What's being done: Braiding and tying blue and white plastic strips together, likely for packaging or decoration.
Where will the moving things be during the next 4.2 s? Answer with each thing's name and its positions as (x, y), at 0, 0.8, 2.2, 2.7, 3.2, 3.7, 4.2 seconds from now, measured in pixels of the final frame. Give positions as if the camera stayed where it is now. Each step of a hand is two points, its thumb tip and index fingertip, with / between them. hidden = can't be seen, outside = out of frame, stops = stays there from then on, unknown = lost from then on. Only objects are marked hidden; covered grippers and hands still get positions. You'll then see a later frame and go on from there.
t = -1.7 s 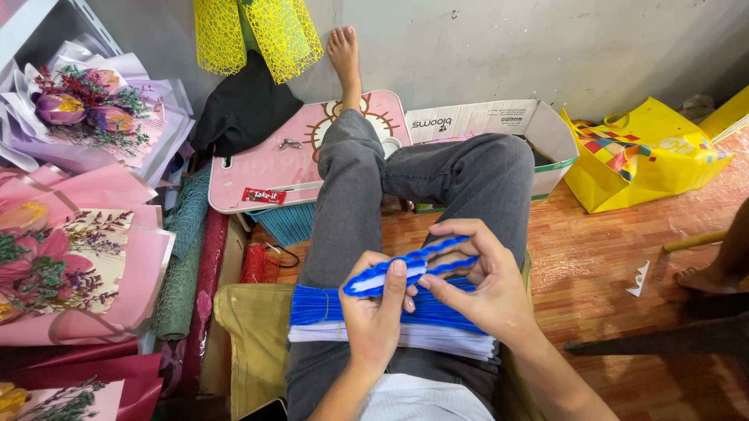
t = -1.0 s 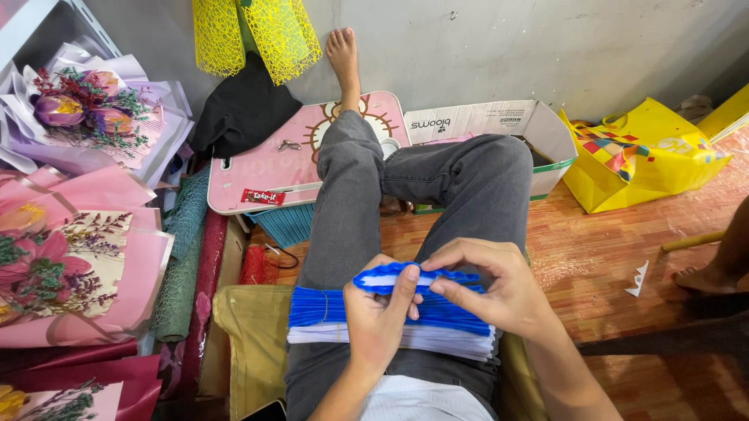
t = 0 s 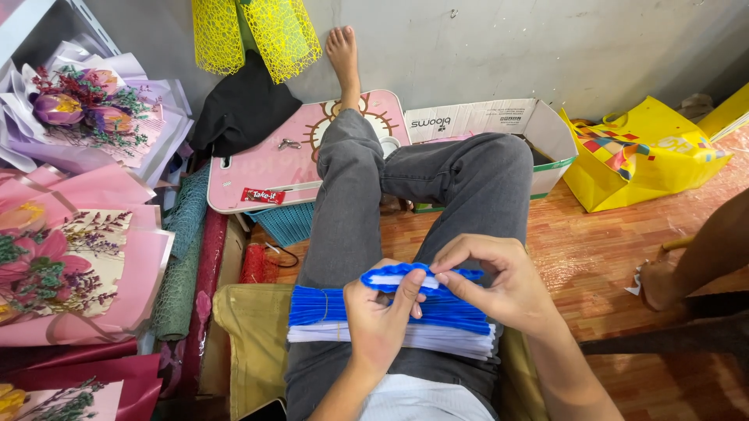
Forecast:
blue and white twisted pipe cleaner petal: (401, 276) (402, 276) (395, 275) (367, 263) (379, 273) (376, 264) (373, 271)
left hand: (422, 270)/(422, 285) (421, 272)/(422, 285) (416, 262)/(419, 270) (380, 249)/(383, 255) (397, 265)/(397, 268) (391, 254)/(392, 258) (391, 264)/(390, 270)
right hand: (437, 275)/(437, 276) (435, 272)/(435, 270) (423, 279)/(427, 279) (434, 269)/(435, 267) (405, 237)/(402, 241) (413, 269)/(413, 264) (395, 271)/(397, 267)

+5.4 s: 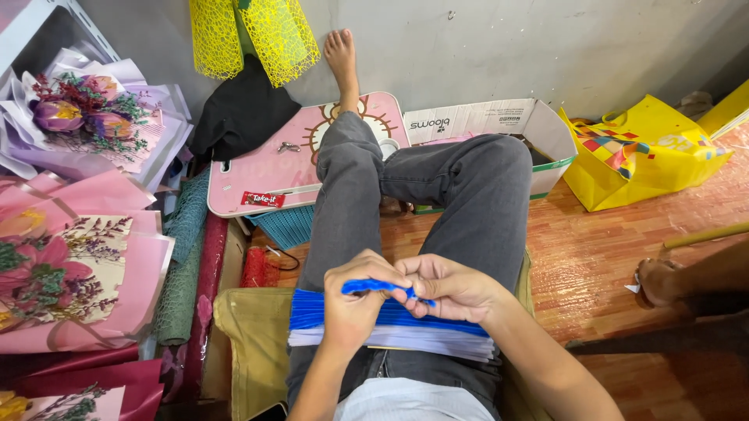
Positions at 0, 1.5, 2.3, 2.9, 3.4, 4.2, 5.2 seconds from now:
blue and white twisted pipe cleaner petal: (380, 285) (407, 244) (403, 263) (348, 244) (378, 271) (379, 249) (302, 174)
left hand: (406, 276)/(409, 283) (399, 260)/(408, 270) (396, 261)/(403, 268) (354, 246)/(361, 268) (386, 259)/(393, 277) (380, 255)/(378, 272) (285, 231)/(270, 213)
right hand: (415, 291)/(406, 288) (400, 246)/(388, 243) (407, 254)/(374, 242) (353, 226)/(331, 205) (386, 258)/(368, 241) (392, 248)/(376, 234) (310, 161)/(315, 161)

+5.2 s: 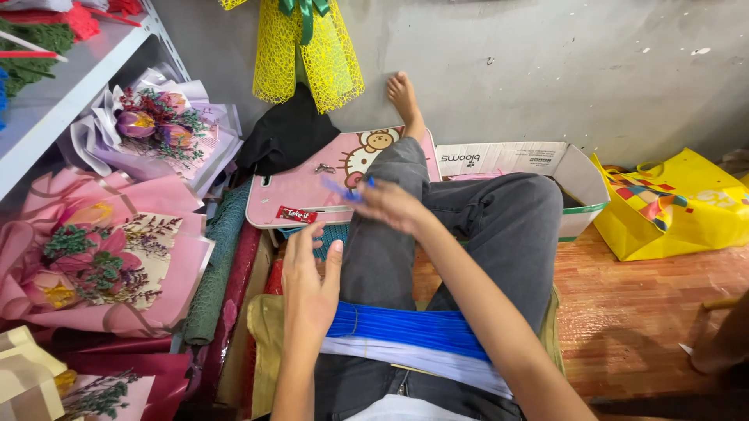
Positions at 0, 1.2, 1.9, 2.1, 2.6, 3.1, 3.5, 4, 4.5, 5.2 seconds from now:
blue and white twisted pipe cleaner petal: (349, 193) (315, 170) stops
bunch of blue and white pipe cleaners: hidden hidden hidden hidden hidden hidden hidden (409, 336) (452, 333) (410, 279)
left hand: (336, 242)/(322, 224) (396, 363)/(412, 315) (393, 365)/(410, 319) (390, 365)/(407, 317) (390, 366)/(405, 318) (389, 366)/(405, 319) (390, 360)/(410, 311) (409, 346)/(412, 318) (401, 349)/(411, 318) (379, 252)/(404, 241)
right hand: (358, 182)/(359, 183) (419, 316)/(422, 318) (421, 352)/(424, 354) (421, 346)/(419, 336) (420, 350)/(412, 339) (412, 347)/(414, 344) (412, 338)/(411, 335) (415, 337)/(422, 336) (467, 329)/(480, 341) (453, 311)/(450, 326)

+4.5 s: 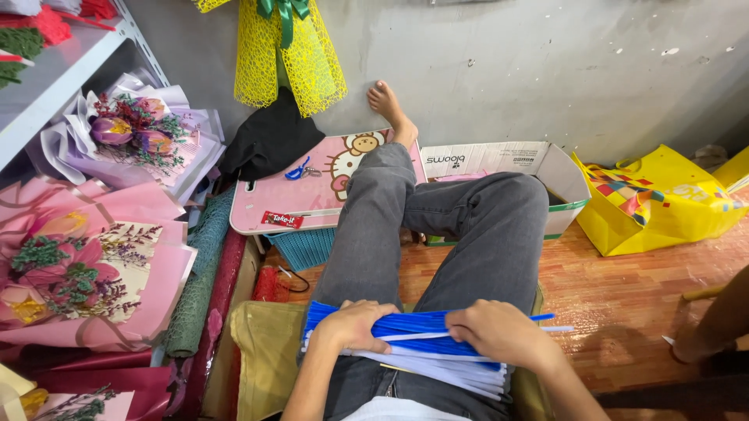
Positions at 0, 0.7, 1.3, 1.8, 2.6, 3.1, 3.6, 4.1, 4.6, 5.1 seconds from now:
bunch of blue and white pipe cleaners: (439, 331) (394, 278) (390, 276) (385, 300) (440, 381) (461, 349) (461, 350) (463, 348) stops
left hand: (389, 350)/(398, 319) (362, 251)/(387, 240) (354, 249)/(380, 235) (339, 253)/(362, 254) (417, 275)/(437, 278) (465, 311)/(485, 294) (472, 317)/(485, 317) (473, 313)/(489, 310) (474, 314)/(490, 317) (473, 316)/(487, 325)
right hand: (453, 327)/(467, 338) (437, 309)/(436, 323) (429, 307)/(423, 327) (416, 324)/(409, 343) (466, 338)/(467, 341) (460, 305)/(460, 296) (460, 307)/(466, 290) (463, 304)/(473, 289) (479, 294)/(483, 301) (488, 292)/(484, 305)

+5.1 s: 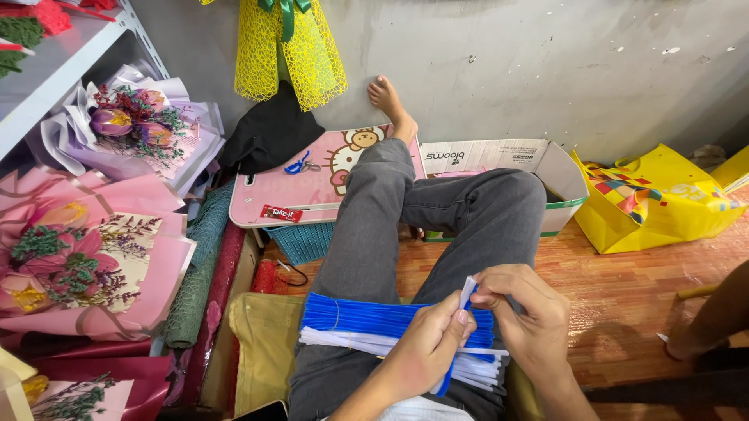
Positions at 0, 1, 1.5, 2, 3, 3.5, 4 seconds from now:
bunch of blue and white pipe cleaners: (456, 337) (457, 329) (461, 312) (464, 306) (460, 300) (458, 300) (454, 297)
left hand: (467, 310)/(481, 319) (463, 303)/(469, 326) (462, 307)/(469, 323) (469, 309)/(473, 324) (469, 309)/(482, 289) (465, 310)/(471, 302) (461, 307)/(471, 298)
right hand: (482, 286)/(478, 299) (476, 294)/(481, 297) (474, 287)/(481, 292) (468, 298)/(478, 293) (465, 295)/(469, 294) (465, 293)/(460, 287) (463, 297)/(461, 284)

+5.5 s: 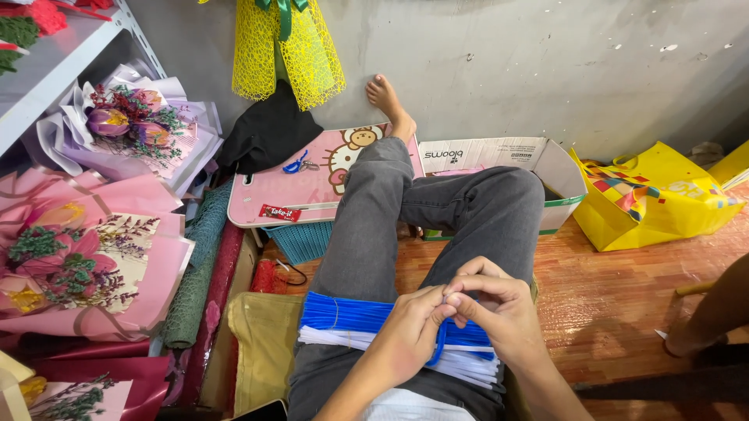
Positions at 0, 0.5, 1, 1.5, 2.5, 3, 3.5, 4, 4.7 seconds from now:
bunch of blue and white pipe cleaners: (441, 337) (405, 291) (389, 313) (362, 311) (364, 308) (364, 305) (374, 304) (363, 307) (394, 322)
left hand: (456, 300)/(459, 319) (370, 266)/(392, 283) (348, 282)/(367, 296) (286, 278)/(315, 289) (287, 274)/(314, 287) (285, 274)/(312, 285) (301, 278)/(325, 288) (333, 246)/(356, 243) (391, 258)/(413, 257)
right hand: (448, 298)/(445, 294) (420, 319)/(421, 305) (399, 323)/(399, 324) (390, 341)/(389, 330) (393, 330)/(399, 328) (392, 324)/(407, 329) (403, 312)/(429, 314) (405, 325)/(388, 314) (417, 321)/(396, 320)

